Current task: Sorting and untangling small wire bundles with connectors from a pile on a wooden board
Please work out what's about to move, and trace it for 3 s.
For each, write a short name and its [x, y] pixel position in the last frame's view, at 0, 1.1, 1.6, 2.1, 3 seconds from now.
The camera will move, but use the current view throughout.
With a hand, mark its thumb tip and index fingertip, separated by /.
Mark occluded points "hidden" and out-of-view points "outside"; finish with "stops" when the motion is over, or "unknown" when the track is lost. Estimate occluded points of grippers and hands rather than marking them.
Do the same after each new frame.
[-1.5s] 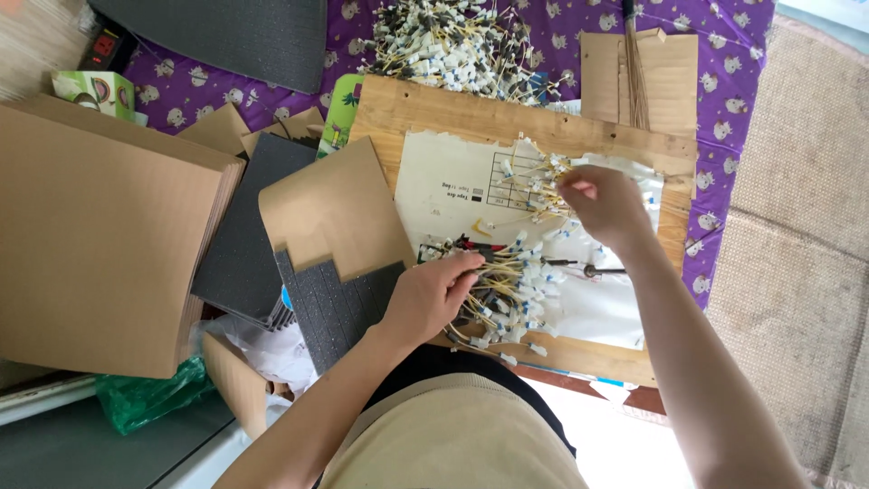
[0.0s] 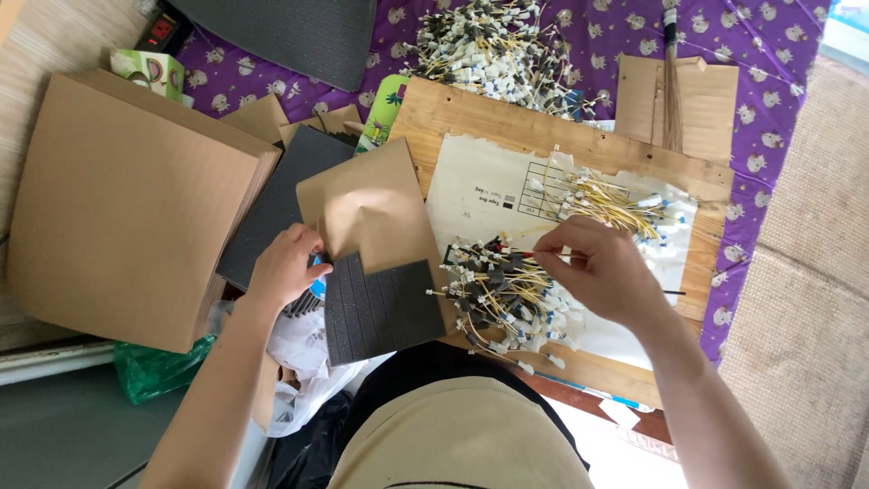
small dark gray foam strip: hidden [516, 261] [516, 257] [519, 257] [532, 242]
left hand: [326, 271]/[317, 253] [510, 273]/[501, 264] [515, 264]/[506, 260] [516, 265]/[507, 260] [520, 250]/[517, 276]
right hand: [543, 257]/[537, 254] [537, 262]/[531, 252] [538, 259]/[530, 249] [539, 257]/[530, 247] [548, 240]/[550, 244]

